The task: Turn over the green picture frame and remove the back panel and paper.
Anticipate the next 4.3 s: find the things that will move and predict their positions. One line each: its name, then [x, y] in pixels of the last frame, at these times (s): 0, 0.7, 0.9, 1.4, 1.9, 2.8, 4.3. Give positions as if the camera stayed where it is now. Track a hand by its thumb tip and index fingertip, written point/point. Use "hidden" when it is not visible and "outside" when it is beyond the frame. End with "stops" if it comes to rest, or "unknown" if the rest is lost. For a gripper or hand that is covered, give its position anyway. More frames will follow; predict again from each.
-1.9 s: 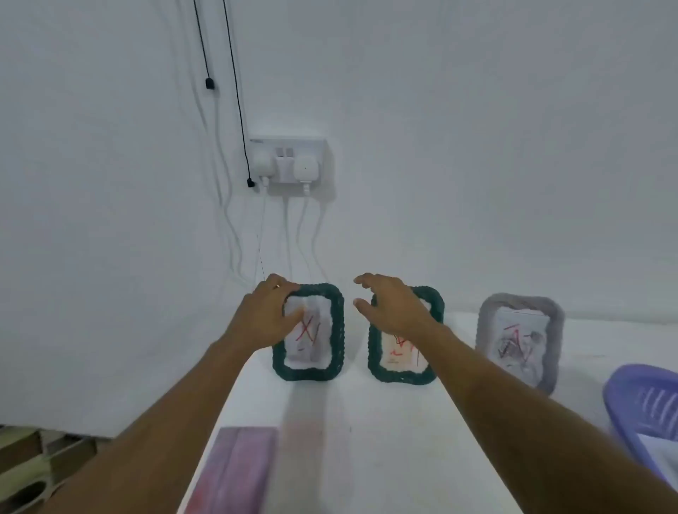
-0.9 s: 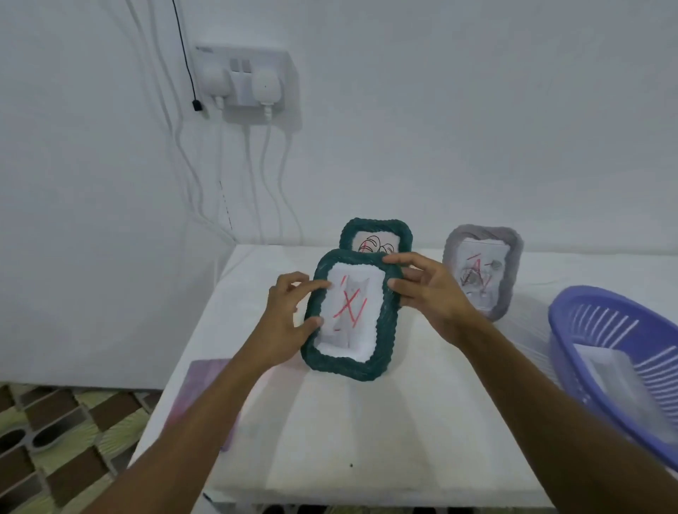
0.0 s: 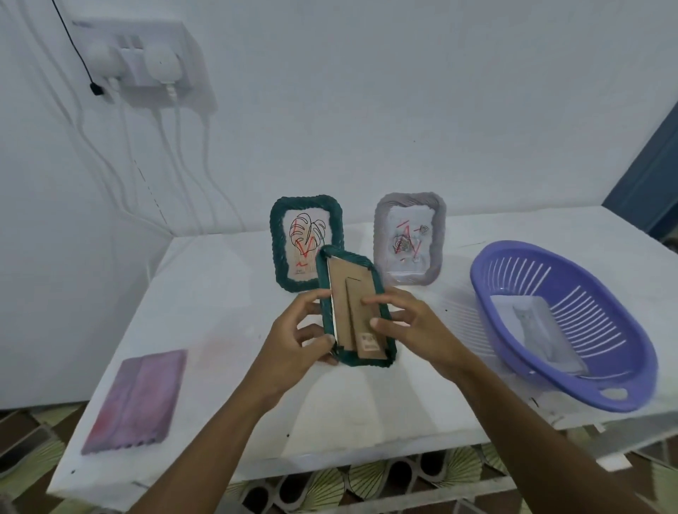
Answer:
green picture frame: [356, 307] [355, 369] stops
brown cardboard back panel: [357, 308] [355, 368] [357, 368] [359, 370] [358, 367] [357, 368] [356, 357]
left hand: [334, 333]/[334, 293] [316, 379]/[320, 336] [321, 334]/[322, 307] [325, 320]/[325, 305] [323, 320]/[320, 305] [334, 422]/[337, 409] [375, 379]/[351, 340]
right hand: [369, 315]/[363, 301] [384, 360]/[382, 339] [379, 327]/[375, 308] [369, 318]/[369, 301] [382, 317]/[377, 298] [391, 427]/[389, 405] [394, 353]/[386, 349]

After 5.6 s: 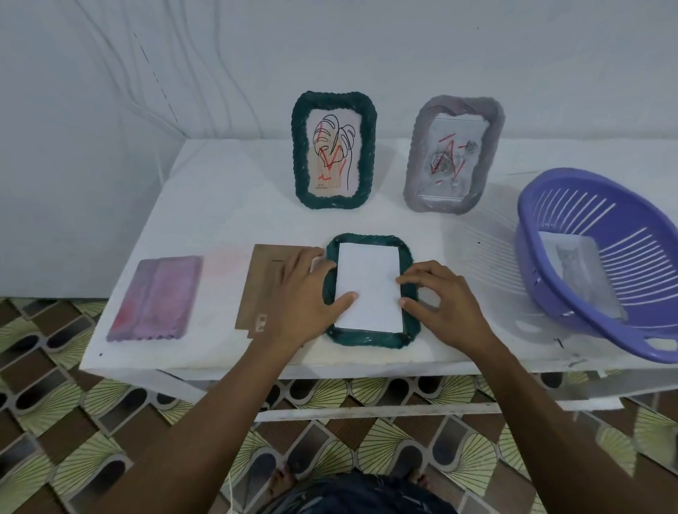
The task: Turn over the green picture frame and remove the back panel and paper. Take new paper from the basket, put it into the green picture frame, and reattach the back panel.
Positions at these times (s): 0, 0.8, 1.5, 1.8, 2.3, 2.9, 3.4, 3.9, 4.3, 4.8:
white paper with faint gray picture: [369, 287] [348, 276] [426, 261] [493, 273] [494, 285] [501, 288] stops
white paper with gray cat picture: [579, 276] [579, 276] [579, 276] [579, 276] [579, 276] [579, 276] [568, 278] [581, 278] [569, 206] [381, 272]
left hand: [355, 292]/[335, 267] [331, 283]/[321, 258] [402, 261]/[405, 234] [465, 271]/[472, 251] [495, 292]/[476, 265] [505, 246]/[494, 225] [529, 250]/[521, 224] [531, 249]/[523, 222] [496, 200]/[471, 168] [358, 263]/[361, 241]
right hand: [400, 300]/[398, 283] [399, 299]/[398, 281] [480, 257]/[479, 237] [530, 268]/[529, 245] [512, 266]/[512, 245] [545, 251]/[544, 235] [520, 271]/[530, 244] [556, 259]/[551, 240] [555, 185]/[567, 154] [404, 264]/[402, 254]

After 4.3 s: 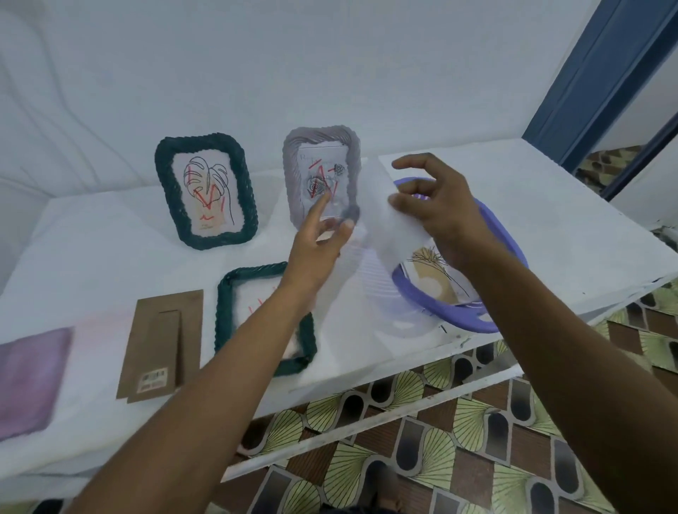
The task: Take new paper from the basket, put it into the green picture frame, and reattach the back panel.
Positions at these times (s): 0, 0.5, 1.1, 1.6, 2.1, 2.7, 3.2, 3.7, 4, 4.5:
brown cardboard back panel: [162, 344] [162, 344] [162, 344] [162, 344] [162, 344] [166, 344] [199, 307] [265, 309] [263, 316] [267, 321]
white paper with gray cat picture: [390, 215] [255, 304] [257, 322] [259, 319] [260, 319] [263, 320] [263, 320] hidden hidden hidden
left hand: [351, 216]/[330, 190] [242, 298]/[243, 276] [246, 325]/[239, 301] [242, 328]/[241, 298] [243, 324]/[237, 296] [178, 351]/[147, 324] [213, 317]/[173, 280] [241, 309]/[234, 284] [240, 318]/[236, 295] [241, 325]/[236, 304]
right hand: [391, 197]/[394, 170] [290, 289]/[286, 280] [287, 315]/[289, 291] [290, 310]/[290, 285] [289, 309]/[289, 285] [289, 308]/[290, 285] [265, 291]/[258, 269] [286, 286]/[281, 269] [283, 290]/[277, 274] [286, 299]/[281, 286]

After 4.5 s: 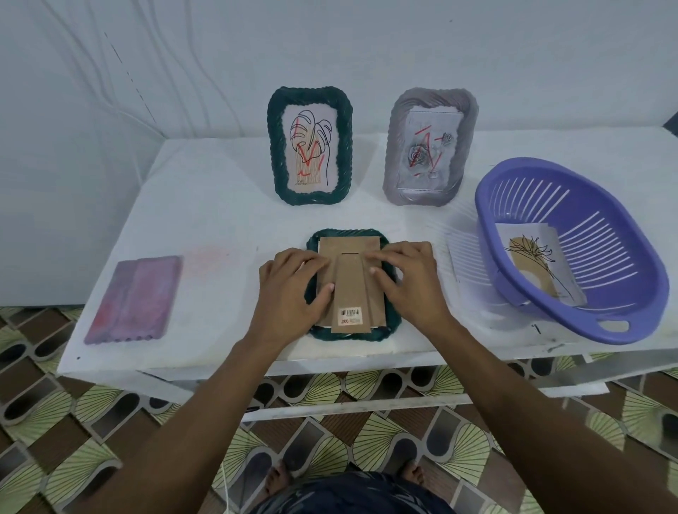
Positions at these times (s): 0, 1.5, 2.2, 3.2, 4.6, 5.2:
green picture frame: [352, 284] [350, 286] [348, 287] [322, 286] [231, 266] [308, 282]
brown cardboard back panel: [351, 284] [351, 285] [348, 285] [322, 286] hidden hidden
white paper with gray cat picture: hidden hidden hidden hidden [239, 264] [309, 280]
left hand: [329, 283]/[324, 262] [323, 247]/[323, 237] [323, 329]/[325, 301] [299, 325]/[300, 306] [227, 251]/[237, 223] [272, 296]/[275, 265]
right hand: [372, 266]/[368, 252] [372, 246]/[372, 237] [385, 319]/[378, 298] [352, 323]/[349, 305] [306, 276]/[299, 259] [344, 274]/[341, 253]

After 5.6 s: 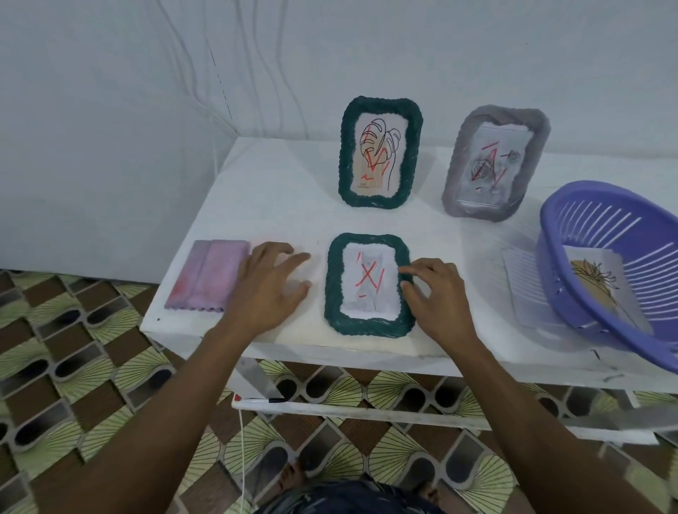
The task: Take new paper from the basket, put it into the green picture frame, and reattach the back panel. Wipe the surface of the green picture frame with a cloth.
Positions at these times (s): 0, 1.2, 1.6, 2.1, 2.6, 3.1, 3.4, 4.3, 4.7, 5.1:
pink-purple cloth: [208, 276] [328, 251] [347, 272] [352, 252] [364, 256] [357, 259] [354, 267] [335, 275] [234, 257] [218, 269]
left hand: [307, 282]/[305, 256] [327, 257]/[336, 238] [349, 287]/[358, 279] [359, 268]/[364, 260] [365, 270]/[372, 259] [355, 275]/[365, 263] [359, 283]/[364, 271] [334, 288]/[349, 279] [240, 263]/[254, 251] [260, 284]/[253, 254]

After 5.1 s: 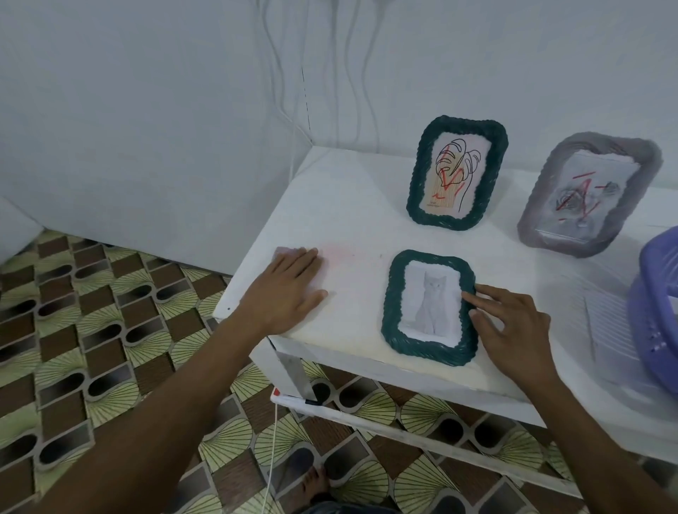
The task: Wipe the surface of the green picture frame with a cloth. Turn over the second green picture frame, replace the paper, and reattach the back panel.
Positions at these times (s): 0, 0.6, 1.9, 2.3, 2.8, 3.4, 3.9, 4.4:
green picture frame: [430, 307] [430, 307] [359, 157] [360, 165] stops
green picture frame with leaf drawing: [457, 173] [457, 173] [457, 173] [457, 173] [452, 172] [464, 201] [477, 243] [481, 242]
white paper with gray cat picture: [430, 304] [431, 303] [360, 161] [361, 169] stops
left hand: [323, 289]/[317, 259] [366, 291]/[358, 255] [335, 167]/[348, 140] [336, 172]/[350, 145] [389, 170]/[399, 147] [432, 215]/[444, 191] [447, 254]/[455, 227] [500, 298]/[522, 247]
right hand: [474, 312]/[463, 296] [468, 304]/[463, 289] [394, 167]/[387, 140] [387, 173]/[385, 150] [466, 148]/[467, 128] [516, 185]/[520, 161] [547, 215]/[549, 193] [539, 203]/[534, 187]

